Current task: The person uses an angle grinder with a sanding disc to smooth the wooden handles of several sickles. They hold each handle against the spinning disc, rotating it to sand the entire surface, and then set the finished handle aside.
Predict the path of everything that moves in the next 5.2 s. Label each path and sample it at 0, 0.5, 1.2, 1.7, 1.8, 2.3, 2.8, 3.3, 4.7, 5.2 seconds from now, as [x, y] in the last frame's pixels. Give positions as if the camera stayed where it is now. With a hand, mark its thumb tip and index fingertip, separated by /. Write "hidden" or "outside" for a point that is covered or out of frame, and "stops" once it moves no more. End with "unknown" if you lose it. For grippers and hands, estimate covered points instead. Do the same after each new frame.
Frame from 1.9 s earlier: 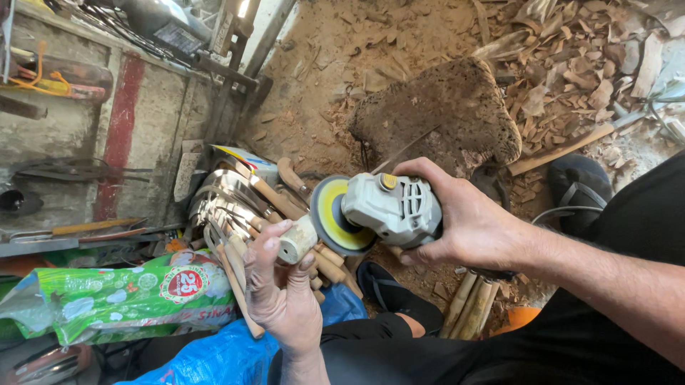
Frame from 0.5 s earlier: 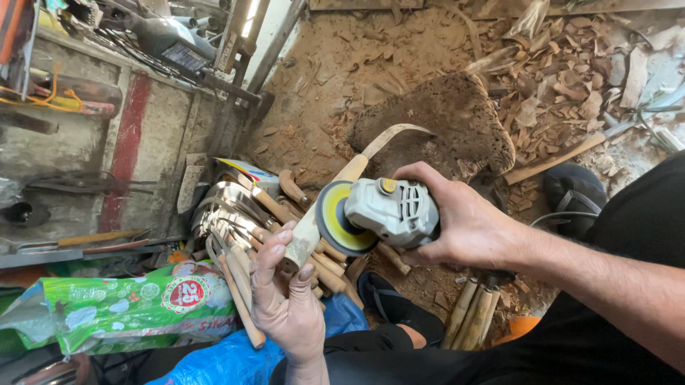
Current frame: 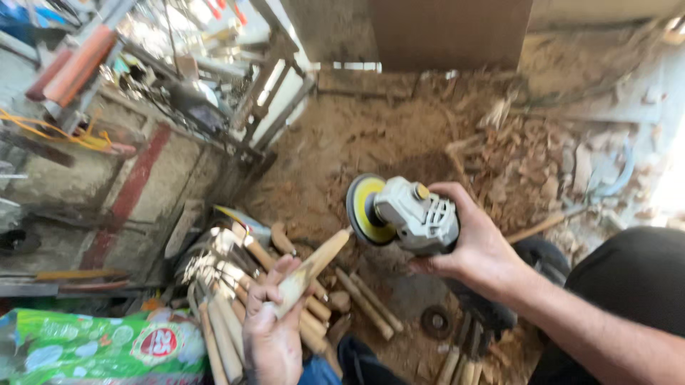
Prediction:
grey angle grinder with yellow sanding disc: [423, 221] [443, 207] [467, 203] [416, 237] [411, 238] [410, 231] [406, 242] [405, 248] [400, 263] [397, 260]
sickle with pale wooden handle: [340, 237] [394, 278] [130, 283] [156, 325] [169, 319] [213, 322] [234, 311] [239, 315] [254, 315] [242, 316]
left hand: [268, 301]/[278, 292] [388, 296]/[399, 300] [175, 277]/[171, 253] [194, 305]/[195, 298] [201, 303]/[205, 290] [236, 307]/[237, 290] [259, 296]/[260, 279] [262, 306]/[265, 290] [284, 301]/[270, 287] [253, 307]/[261, 292]
right hand: [410, 264]/[423, 188] [427, 253]/[443, 177] [449, 247]/[462, 170] [414, 280]/[425, 198] [406, 281]/[417, 198] [401, 276]/[413, 193] [402, 291]/[403, 201] [408, 300]/[405, 211] [401, 313]/[398, 223] [404, 307]/[400, 221]

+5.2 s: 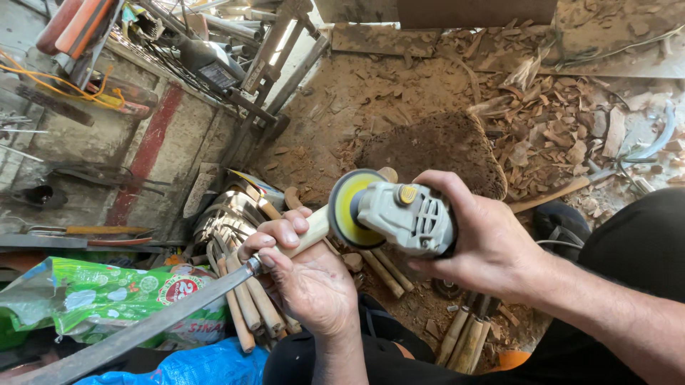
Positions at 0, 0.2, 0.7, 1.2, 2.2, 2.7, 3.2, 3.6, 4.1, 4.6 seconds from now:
grey angle grinder with yellow sanding disc: [409, 220] [424, 189] [433, 185] [424, 199] [407, 232] [410, 223] [421, 201] [411, 214] [421, 200] [430, 188]
sickle with pale wooden handle: [255, 265] [248, 268] [248, 265] [249, 272] [277, 261] [279, 261] [261, 263] stops
left hand: [265, 257]/[273, 244] [257, 255]/[263, 249] [258, 250]/[265, 246] [262, 261]/[265, 253] [293, 254]/[297, 238] [292, 254]/[294, 240] [267, 259]/[274, 245] [266, 254]/[274, 243] [268, 246]/[276, 239] [268, 246]/[274, 242]
right hand: [413, 266]/[414, 181] [421, 230]/[437, 154] [427, 227]/[445, 152] [425, 245]/[430, 162] [416, 279]/[410, 191] [416, 273]/[413, 182] [418, 249]/[427, 166] [417, 261]/[419, 176] [421, 245]/[430, 162] [428, 230]/[446, 159]

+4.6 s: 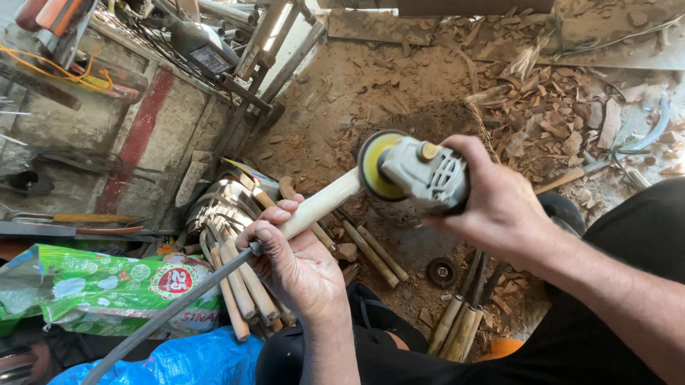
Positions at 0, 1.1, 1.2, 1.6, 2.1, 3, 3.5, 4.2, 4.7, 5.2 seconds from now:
grey angle grinder with yellow sanding disc: [428, 176] [419, 193] [413, 202] [410, 210] [418, 201] [454, 201] [460, 185] [449, 209] [438, 215] [442, 218]
sickle with pale wooden handle: [255, 249] [261, 244] [265, 243] [267, 242] [282, 224] [318, 192] [312, 188] [306, 199] [307, 207] [289, 223]
left hand: [264, 233]/[270, 229] [276, 235]/[271, 223] [282, 235]/[276, 223] [287, 233]/[275, 222] [302, 218]/[290, 206] [333, 192]/[327, 178] [321, 187]/[315, 181] [313, 189]/[320, 195] [317, 199]/[324, 203] [287, 205]/[309, 217]
right hand: [425, 219]/[445, 147] [419, 241]/[429, 160] [421, 251]/[424, 163] [415, 255]/[420, 171] [423, 247]/[430, 161] [450, 242]/[470, 175] [450, 227]/[469, 157] [450, 251]/[460, 178] [438, 254]/[447, 178] [440, 254]/[451, 183]

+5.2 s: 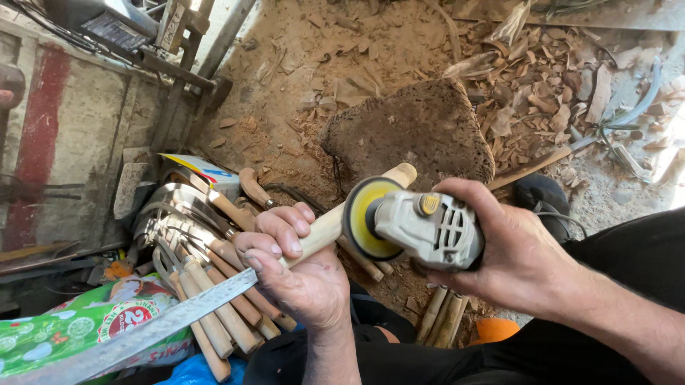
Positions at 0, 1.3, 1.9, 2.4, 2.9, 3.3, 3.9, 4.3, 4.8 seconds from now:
grey angle grinder with yellow sanding disc: [432, 230] [424, 225] [427, 209] [422, 215] [410, 231] [423, 213] [468, 172] [504, 172] [431, 215]
sickle with pale wooden handle: [255, 275] [239, 313] [249, 317] [256, 323] [252, 310] [252, 307] [188, 294] [208, 288] [208, 342]
left hand: [249, 257]/[280, 258] [241, 279]/[269, 280] [207, 310]/[254, 299] [213, 316]/[258, 303] [211, 297]/[252, 296] [212, 294]/[252, 296] [153, 294]/[196, 284] [192, 265]/[216, 266] [193, 331]/[234, 301]
right hand: [432, 273]/[440, 187] [428, 274]/[432, 185] [427, 258]/[436, 170] [425, 263]/[433, 178] [414, 277]/[415, 187] [423, 262]/[428, 176] [452, 225]/[481, 142] [478, 239]/[506, 131] [435, 264]/[445, 173]

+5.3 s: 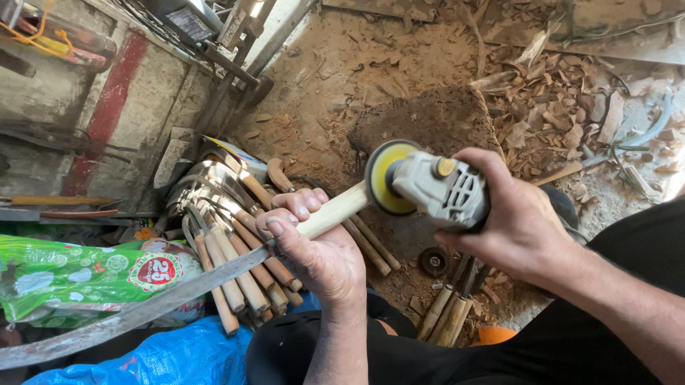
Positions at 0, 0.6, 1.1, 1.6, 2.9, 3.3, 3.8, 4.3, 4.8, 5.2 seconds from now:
grey angle grinder with yellow sanding disc: [444, 194] [464, 177] [445, 201] [446, 205] [437, 210] [432, 214] [421, 237] [428, 233] [443, 204] [565, 137]
sickle with pale wooden handle: [270, 249] [304, 222] [300, 230] [299, 241] [249, 273] [246, 280] [270, 272] [287, 266] [287, 260] [418, 257]
left hand: [275, 227]/[294, 230] [309, 201]/[319, 201] [309, 201]/[317, 205] [309, 210]/[318, 217] [245, 241]/[270, 247] [240, 248]/[268, 249] [235, 260]/[285, 258] [248, 259]/[294, 255] [254, 242]/[293, 248] [422, 242]/[428, 259]
right hand: [438, 238]/[457, 155] [457, 220]/[476, 145] [442, 250]/[453, 164] [442, 250]/[450, 168] [441, 255]/[446, 169] [437, 259]/[440, 171] [428, 280]/[427, 193] [428, 279]/[431, 190] [443, 251]/[453, 172] [526, 182]/[573, 83]

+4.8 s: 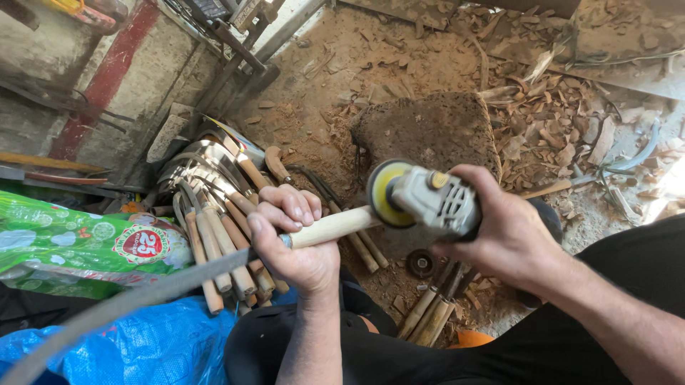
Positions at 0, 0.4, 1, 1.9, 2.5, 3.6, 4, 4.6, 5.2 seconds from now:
grey angle grinder with yellow sanding disc: [439, 204] [564, 147] [598, 104] [569, 129] [499, 184] [515, 162] [503, 180] [471, 203] [476, 204]
sickle with pale wooden handle: [283, 242] [408, 256] [305, 64] [274, 37] [229, 51] [318, 120] [359, 175] [372, 191] [372, 207]
left hand: [252, 219]/[289, 231] [413, 242]/[417, 259] [318, 156]/[341, 127] [301, 114]/[319, 87] [274, 123]/[285, 99] [351, 168]/[319, 114] [363, 199]/[360, 166] [377, 216]/[367, 184] [370, 224]/[369, 194]
right hand: [435, 250]/[451, 174] [523, 187]/[577, 96] [582, 114]/[618, 29] [550, 151]/[563, 73] [482, 237]/[485, 141] [488, 202]/[509, 122] [482, 235]/[497, 140] [459, 258]/[475, 166] [464, 255]/[471, 164]

